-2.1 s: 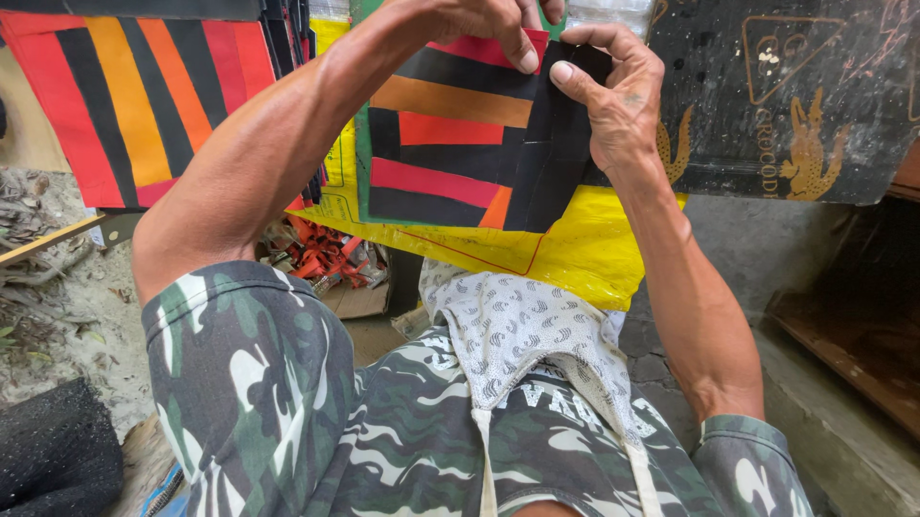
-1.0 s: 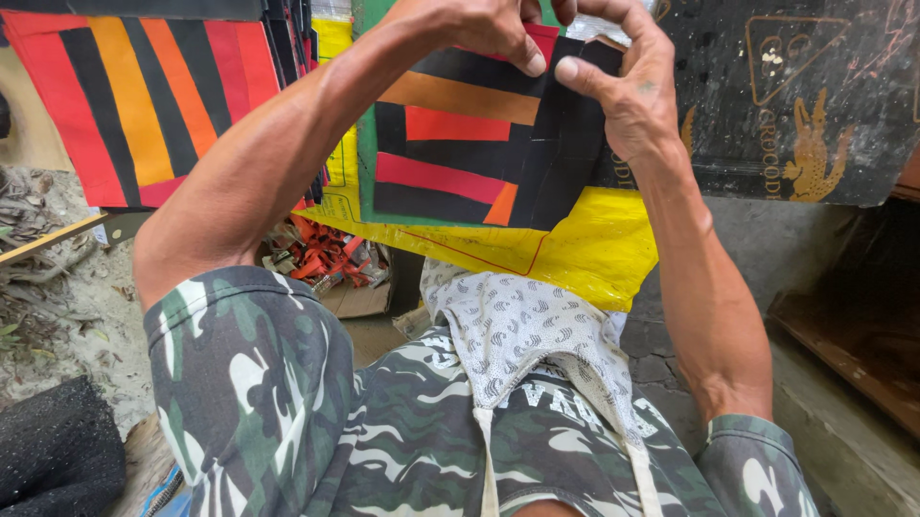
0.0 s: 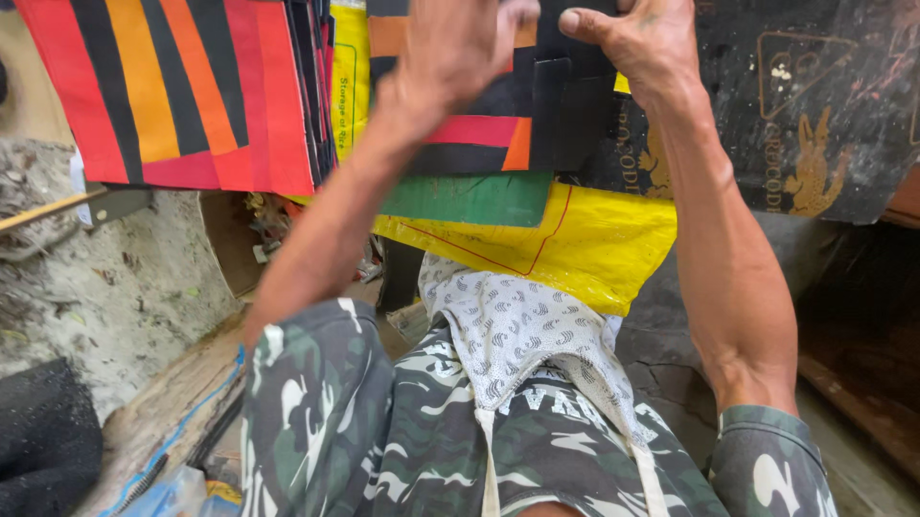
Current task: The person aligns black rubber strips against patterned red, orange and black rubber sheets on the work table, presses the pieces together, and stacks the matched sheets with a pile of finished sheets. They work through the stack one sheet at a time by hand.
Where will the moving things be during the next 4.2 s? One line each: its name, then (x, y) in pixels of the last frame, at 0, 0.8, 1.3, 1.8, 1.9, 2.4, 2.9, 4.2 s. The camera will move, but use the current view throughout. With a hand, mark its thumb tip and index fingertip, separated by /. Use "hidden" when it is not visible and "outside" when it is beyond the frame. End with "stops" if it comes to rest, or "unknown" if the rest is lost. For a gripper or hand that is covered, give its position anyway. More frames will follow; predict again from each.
striped patchwork sheet with tan stripe and black border: (500, 72) (503, 72) (497, 78) (497, 133) (498, 135) (511, 135) (505, 121) (194, 52)
right hand: (562, 20)/outside (555, 69)/outside (559, 97)/(590, 40) (537, 182)/(560, 135) (529, 183)/(552, 139) (535, 198)/(553, 157) (534, 196)/(550, 156) (583, 120)/(598, 80)

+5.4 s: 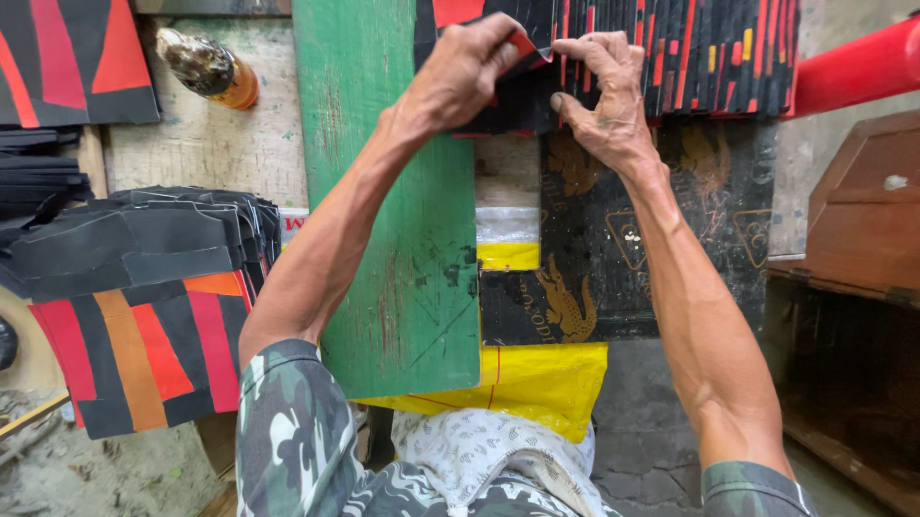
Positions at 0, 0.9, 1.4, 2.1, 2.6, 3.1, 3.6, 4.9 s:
red and black patchwork sheet with tan corner: (492, 65) (406, 258) (417, 242) (410, 240) (415, 243) (360, 290) stops
black rubber strip: (529, 83) (436, 238) (439, 235) (439, 233) (516, 191) (495, 255) (506, 268) (509, 264)
left hand: (519, 42)/(518, 33) (459, 309)/(471, 278) (432, 313)/(429, 278) (419, 312)/(421, 278) (406, 302)/(412, 281) unknown
right hand: (556, 106)/(557, 47) (551, 86)/(556, 5) (457, 321)/(452, 262) (471, 303)/(461, 264) (549, 277)/(548, 263) (514, 309)/(514, 294) (510, 325)/(503, 295) (518, 303)/(514, 286)

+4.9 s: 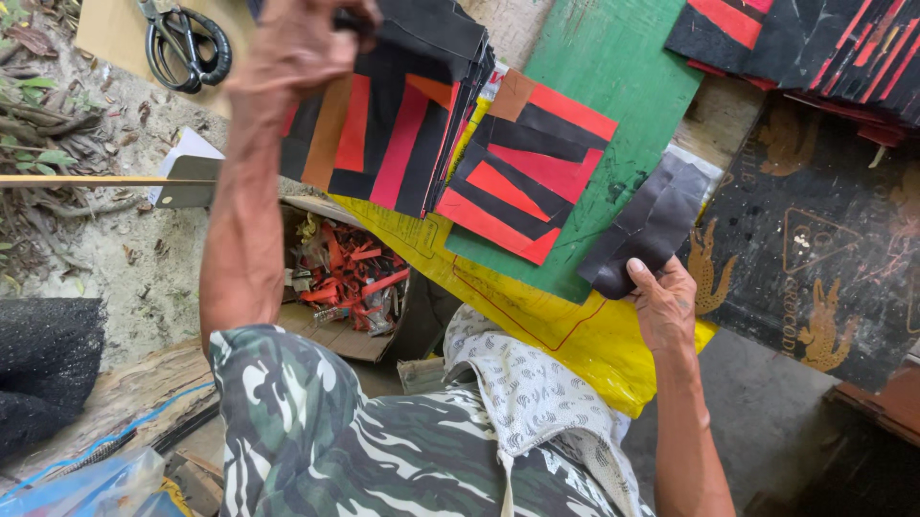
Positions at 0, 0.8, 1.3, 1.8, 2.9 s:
black rubber strip: (644, 225) (645, 227) (636, 209) (630, 216) (601, 234)
left hand: (341, 37)/(365, 28) (366, 48)/(374, 32) (494, 304)/(507, 261) (494, 271)/(482, 233) (600, 242)/(583, 202)
right hand: (635, 264)/(637, 249) (630, 266)/(633, 246) (635, 254)/(631, 229) (615, 265)/(621, 231) (620, 291)/(613, 273)

